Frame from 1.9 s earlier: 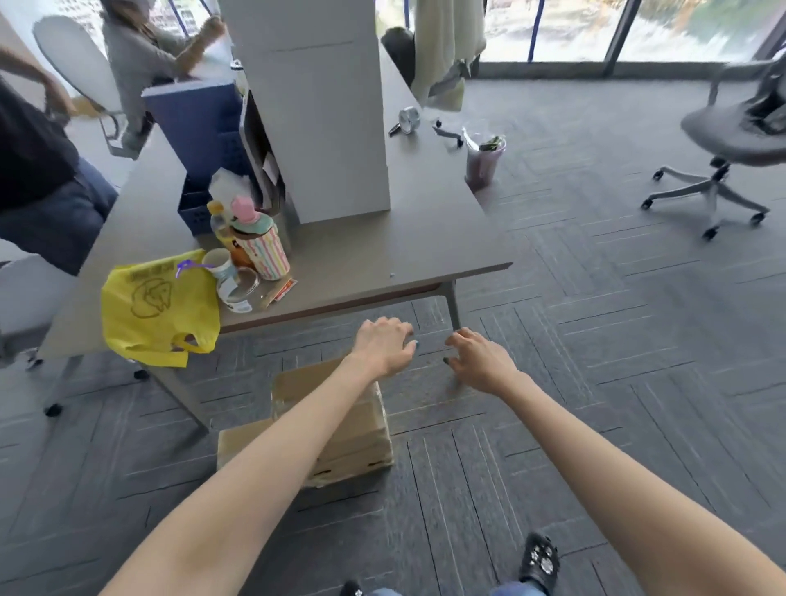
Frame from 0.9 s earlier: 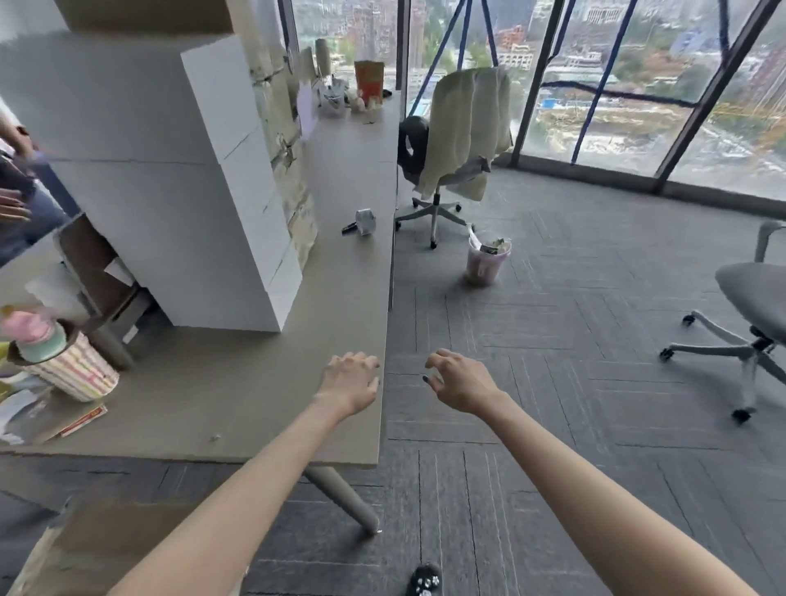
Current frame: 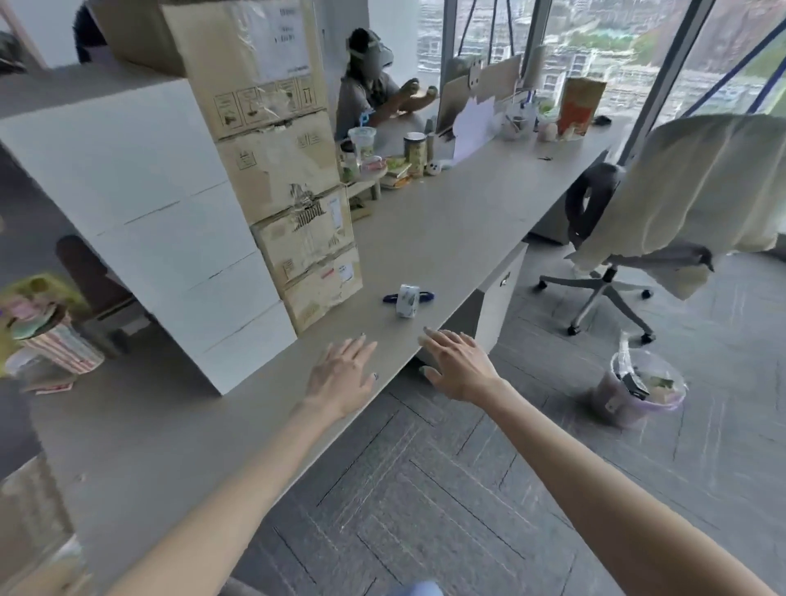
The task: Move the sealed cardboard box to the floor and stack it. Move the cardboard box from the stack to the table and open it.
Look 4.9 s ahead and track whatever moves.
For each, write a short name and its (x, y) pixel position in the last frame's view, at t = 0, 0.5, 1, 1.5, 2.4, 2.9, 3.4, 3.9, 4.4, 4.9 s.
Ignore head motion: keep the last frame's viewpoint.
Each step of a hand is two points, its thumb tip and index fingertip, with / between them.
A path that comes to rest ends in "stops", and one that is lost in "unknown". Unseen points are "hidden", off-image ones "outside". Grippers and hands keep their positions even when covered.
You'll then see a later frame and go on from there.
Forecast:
brown cardboard box with shipping label: (227, 59) (227, 59) (227, 59) (227, 59) (225, 67) (318, 7) (423, 99) (449, 188) (447, 219) (446, 216)
left hand: (375, 368)/(375, 333) (358, 258)/(349, 233) (328, 151)/(308, 120) outside outside/(165, 4) outside (448, 69)/(425, 70) (469, 176)/(446, 179) (473, 214)/(453, 215) (478, 215)/(451, 199)
right hand: (422, 363)/(419, 331) (401, 250)/(390, 228) (370, 134)/(352, 107) outside outside outside (488, 59)/(482, 49) (500, 151)/(488, 145) (494, 197)/(484, 186) (500, 203)/(480, 181)

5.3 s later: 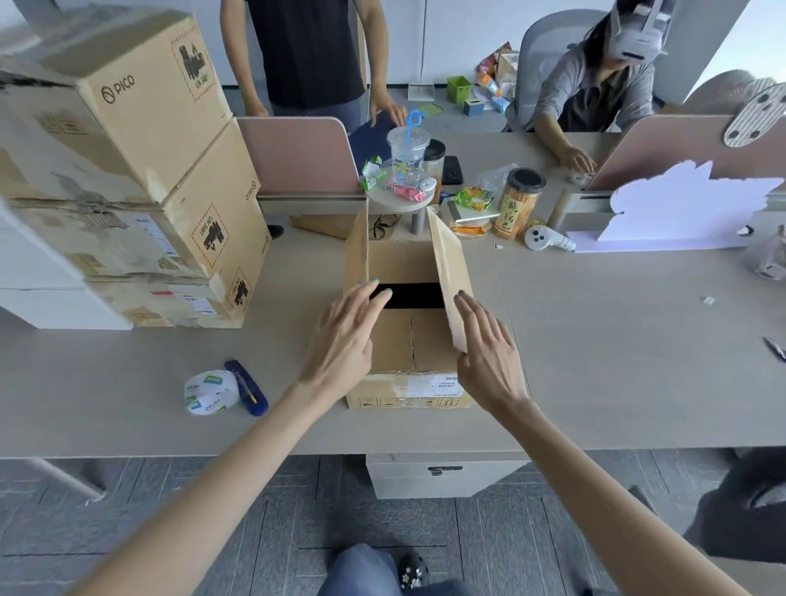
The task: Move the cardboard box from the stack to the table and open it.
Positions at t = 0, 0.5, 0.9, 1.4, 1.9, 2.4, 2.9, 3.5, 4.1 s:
brown cardboard box with shipping label: (408, 322) (405, 322) (409, 322) (405, 309) (402, 303) (401, 303) (399, 303) (399, 306) (400, 313)
left hand: (355, 333)/(379, 291) (338, 348)/(318, 322) (355, 340)/(327, 323) (357, 330)/(343, 320) (348, 319)/(327, 298) (373, 293)/(371, 284) (368, 350)/(374, 344) (365, 374)/(376, 356) (371, 346)/(372, 326)
right hand: (477, 354)/(463, 299) (469, 358)/(474, 329) (471, 344)/(490, 322) (472, 321)/(464, 308) (471, 317)/(468, 302) (441, 295)/(438, 283) (432, 353)/(431, 342) (432, 378)/(432, 370) (423, 346)/(425, 335)

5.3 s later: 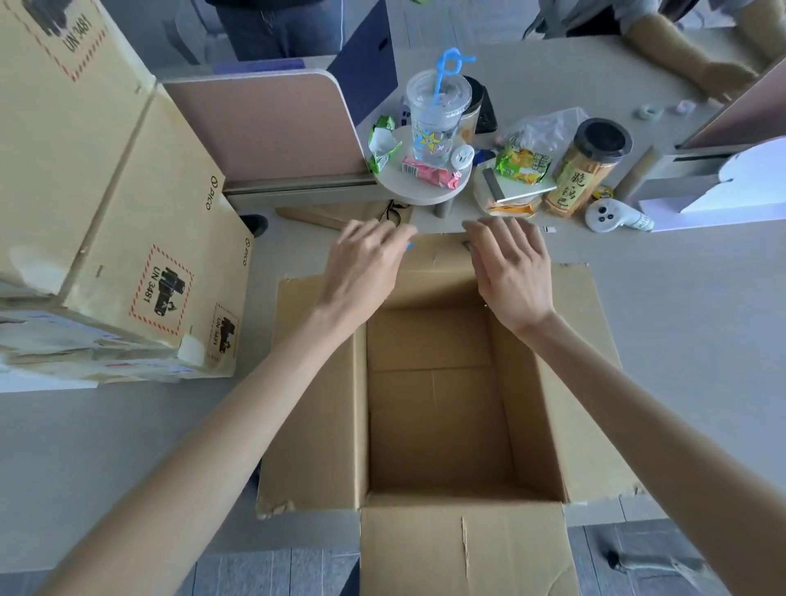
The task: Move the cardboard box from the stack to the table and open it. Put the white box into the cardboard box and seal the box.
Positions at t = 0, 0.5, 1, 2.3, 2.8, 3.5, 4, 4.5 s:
brown cardboard box with shipping label: (442, 387) (451, 401) (452, 399) (496, 255) stops
left hand: (389, 241)/(408, 227) (413, 279)/(407, 240) (414, 290)/(403, 266) outside unknown
right hand: (484, 235)/(475, 222) (462, 271)/(463, 238) (455, 289)/(458, 265) outside outside outside unknown

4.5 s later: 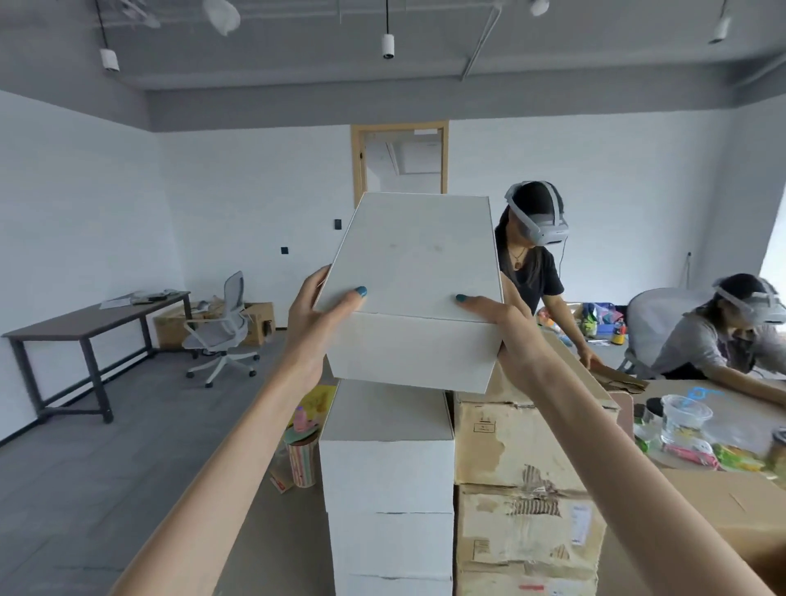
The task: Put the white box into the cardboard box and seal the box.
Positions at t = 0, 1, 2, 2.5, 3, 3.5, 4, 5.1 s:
brown cardboard box with shipping label: (718, 528) (718, 528) (718, 528) (718, 528) (718, 528) (718, 528) (718, 528) outside
white box: (414, 292) outside outside outside outside outside outside outside
left hand: (365, 293)/(346, 266) outside outside outside outside outside outside outside
right hand: (461, 305)/(463, 270) outside outside outside outside outside outside outside

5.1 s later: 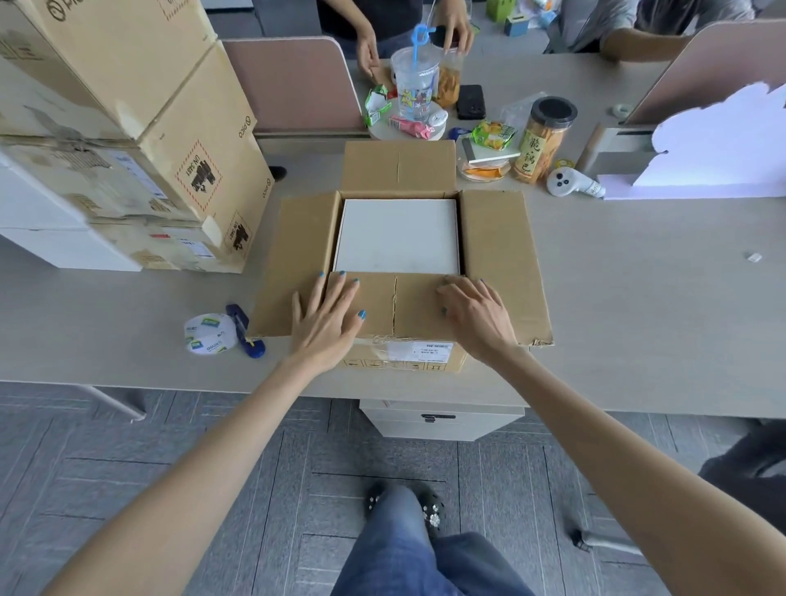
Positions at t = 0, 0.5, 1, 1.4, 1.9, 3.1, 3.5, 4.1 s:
brown cardboard box with shipping label: (399, 268) (396, 266) (402, 268) (398, 262) (401, 279) (405, 269) (425, 270) (400, 269)
left hand: (359, 312)/(354, 279) (370, 229)/(366, 201) (363, 184)/(350, 161) (320, 151)/(340, 185) (342, 213)/(349, 185) (343, 155)/(349, 143) (398, 164)/(385, 162) (375, 227)/(378, 205)
right hand: (450, 308)/(442, 290) (436, 223)/(435, 206) (438, 189)/(458, 171) (454, 160)/(449, 174) (447, 213)/(445, 196) (464, 174)/(482, 169) (470, 152)/(472, 143) (411, 211)/(404, 194)

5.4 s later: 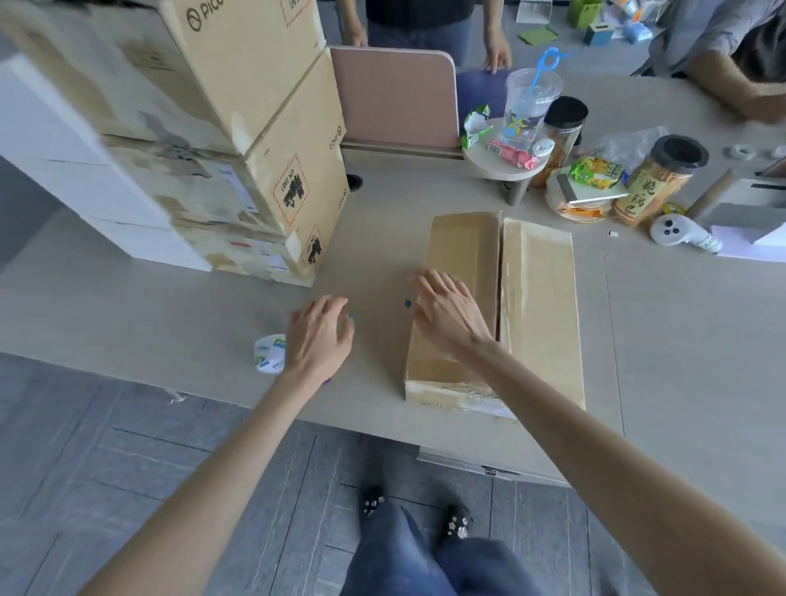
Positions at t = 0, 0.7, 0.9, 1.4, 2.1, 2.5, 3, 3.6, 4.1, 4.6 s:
roll of clear tape: (273, 353) (283, 352) (278, 341) (275, 328) (386, 280) (483, 261) (481, 269) (497, 300) (509, 298) (512, 296)
blue utility knife: (315, 344) (315, 344) (315, 337) (325, 309) (467, 241) (567, 193) (541, 207) (541, 214) (518, 215) (518, 240)
left hand: (345, 316)/(344, 306) (279, 350)/(283, 347) (272, 336)/(279, 333) (276, 325)/(281, 320) (393, 278)/(382, 281) (491, 253)/(480, 260) (497, 245)/(484, 257) (514, 267)/(494, 279) (503, 271)/(507, 267) (502, 267)/(504, 261)
right hand: (416, 303)/(414, 280) (328, 342)/(335, 337) (315, 340)/(325, 344) (329, 319)/(331, 327) (470, 251)/(471, 256) (570, 216)/(560, 215) (535, 216)/(540, 219) (541, 227)/(539, 230) (523, 227)/(516, 228) (519, 251)/(529, 251)

